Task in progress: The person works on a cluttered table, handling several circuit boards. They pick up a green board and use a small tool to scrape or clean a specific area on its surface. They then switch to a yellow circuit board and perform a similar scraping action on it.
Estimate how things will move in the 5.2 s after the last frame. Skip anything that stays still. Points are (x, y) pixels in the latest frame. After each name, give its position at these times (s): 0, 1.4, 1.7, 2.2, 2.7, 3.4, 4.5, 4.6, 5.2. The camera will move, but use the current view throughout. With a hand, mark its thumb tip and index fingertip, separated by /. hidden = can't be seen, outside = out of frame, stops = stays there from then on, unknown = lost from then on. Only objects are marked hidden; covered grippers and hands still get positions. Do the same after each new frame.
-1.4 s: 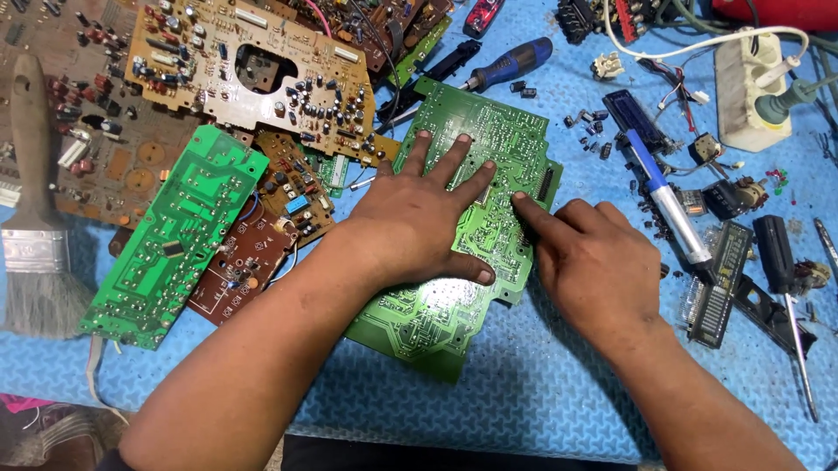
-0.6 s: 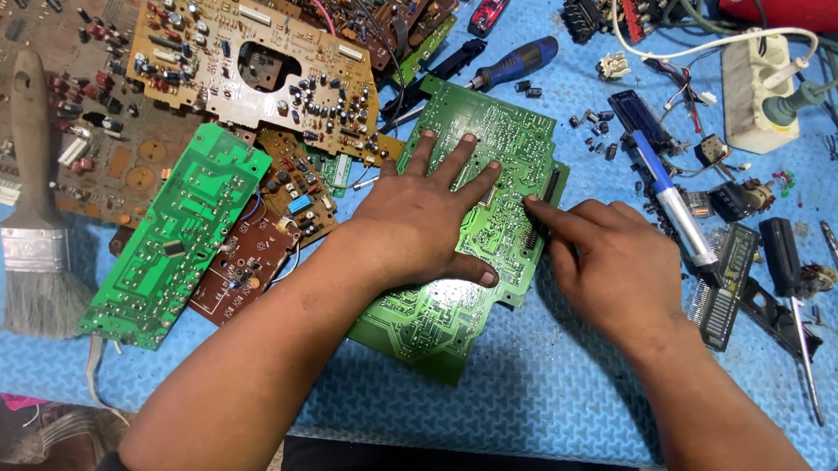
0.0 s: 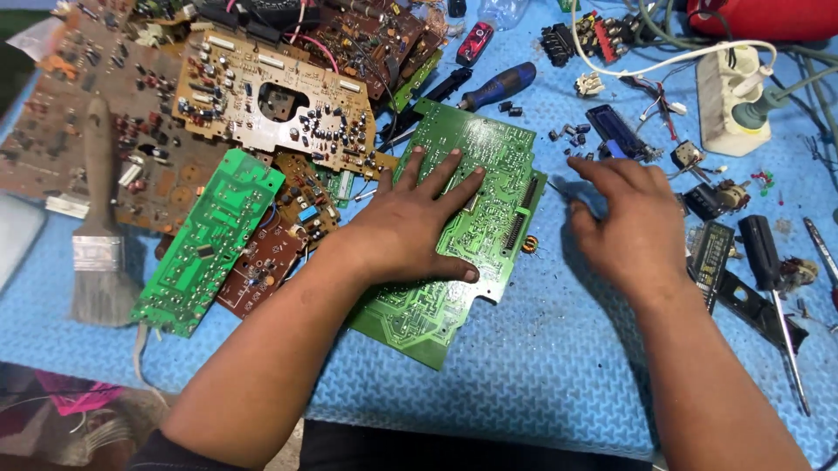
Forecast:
green and yellow double-sided circuit board: (449, 229) (504, 11) (509, 87) (470, 216) (474, 218) (463, 215) (490, 189) stops
thin metal scraping tool: (560, 191) (623, 238) (589, 202) (593, 226) (590, 222) (585, 215) (515, 241) (511, 242) (505, 239)
left hand: (477, 280)/(483, 171) (443, 109)/(449, 115) (454, 82)/(468, 78) (464, 180)/(460, 135) (483, 198)/(494, 192) (486, 317)/(485, 266) (491, 245)/(499, 235) stops
right hand: (578, 208)/(574, 157) (621, 179)/(626, 154) (608, 189)/(593, 194) (600, 243)/(603, 220) (674, 219)/(666, 220) (548, 255)/(558, 258) (550, 255)/(528, 233) (543, 259)/(522, 237) (548, 256)/(518, 240)

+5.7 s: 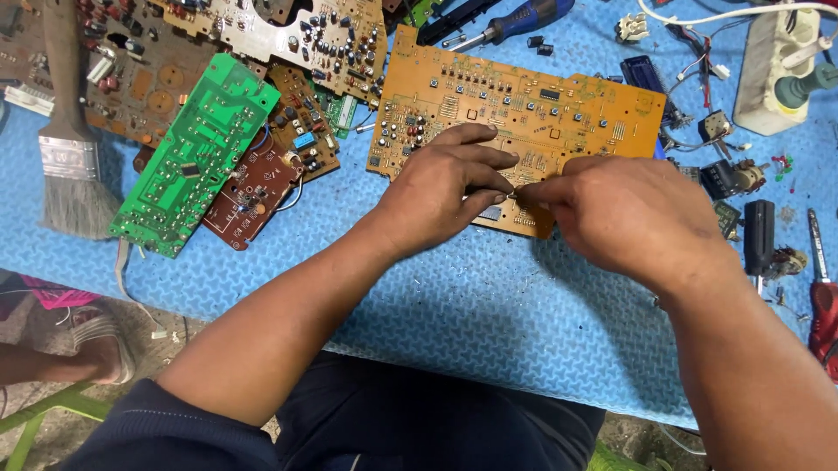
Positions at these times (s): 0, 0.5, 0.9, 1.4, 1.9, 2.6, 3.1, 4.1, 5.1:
right hand: (552, 201)/(522, 199) (545, 203)/(521, 199) (553, 211)/(526, 193) (553, 211)/(546, 212) (542, 204)/(533, 213) (542, 212)/(529, 195) (540, 203)/(530, 200) (542, 210)/(535, 198) (538, 205)/(533, 194)

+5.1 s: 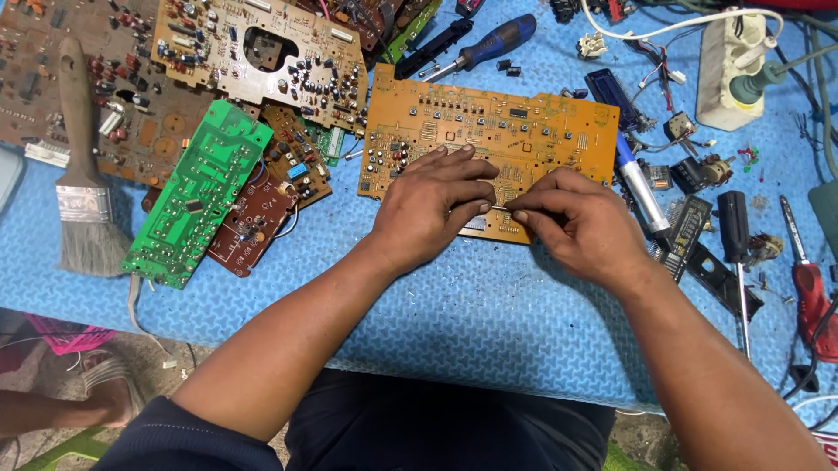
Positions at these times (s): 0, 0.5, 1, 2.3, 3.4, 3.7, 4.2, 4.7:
thin metal scraping tool: (504, 209) (539, 197) (511, 210) (501, 221) (502, 206) (502, 200) (484, 212) hidden
left hand: (492, 203)/(499, 195) (476, 195)/(487, 187) (471, 202)/(487, 198) (457, 215)/(488, 143) (442, 252)/(441, 187) (472, 228)/(471, 206) (468, 210)/(474, 209) (468, 213)/(472, 210)
right hand: (519, 215)/(513, 205) (541, 202)/(537, 186) (520, 222)/(513, 210) (500, 215)/(496, 198) (526, 155)/(546, 96) (515, 201)/(516, 193) (516, 221)/(497, 210) (511, 221)/(492, 214)

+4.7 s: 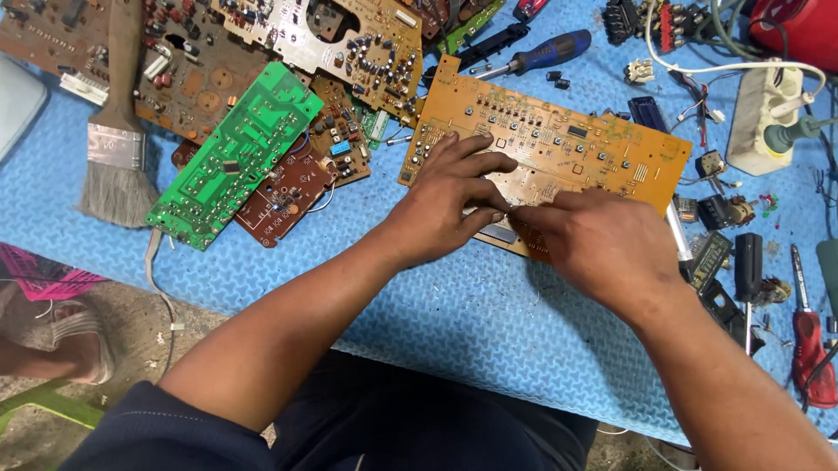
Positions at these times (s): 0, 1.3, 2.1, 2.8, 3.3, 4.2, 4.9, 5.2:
thin metal scraping tool: hidden (503, 207) hidden hidden hidden hidden (595, 192) (583, 209)
left hand: (500, 215)/(505, 212) (478, 208)/(488, 201) (481, 208)/(479, 207) (482, 209)/(482, 204) (484, 208)/(483, 205) (483, 207)/(484, 205) (482, 203)/(478, 205) (478, 261)/(491, 212)
right hand: (546, 229)/(525, 220) (529, 227)/(514, 211) (530, 227)/(514, 222) (521, 222)/(502, 214) (523, 226)/(505, 218) (516, 221)/(506, 217) (619, 209)/(609, 173) (590, 287)/(625, 221)

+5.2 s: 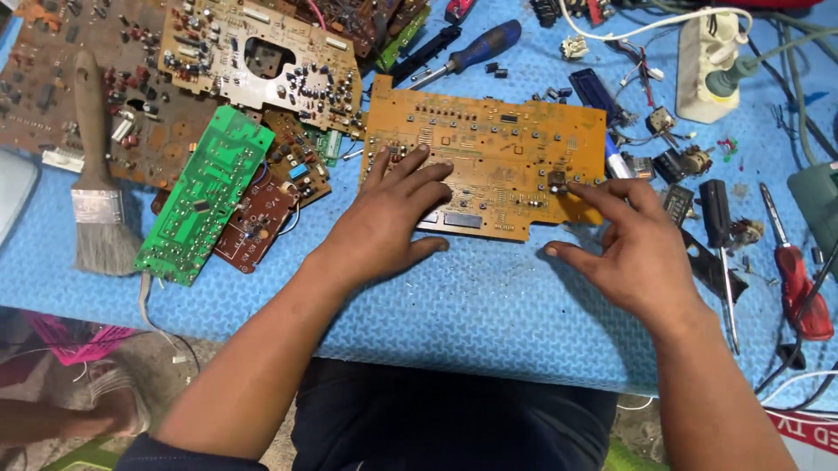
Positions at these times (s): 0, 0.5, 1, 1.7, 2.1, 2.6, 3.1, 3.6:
green and yellow double-sided circuit board: (484, 164) (509, 148) (531, 97) (549, 204) (546, 208) (555, 211) (553, 205) (532, 201)
thin metal scraping tool: (522, 182) (510, 211) (616, 48) (638, 83) (637, 91) (629, 136) (621, 155) (603, 101)
left hand: (443, 250)/(445, 201) (457, 199)/(468, 158) (483, 34)/(515, 20) (470, 106)/(511, 110) (466, 117)/(510, 117) (466, 177)/(514, 131) (497, 180)/(515, 147) (474, 167)/(480, 133)
right hand: (551, 255)/(572, 186) (515, 208)/(507, 153) (593, 70)/(588, 63) (593, 145)/(596, 146) (593, 153)/(589, 158) (595, 165)/(596, 157) (593, 174)/(597, 138) (577, 127)/(571, 79)

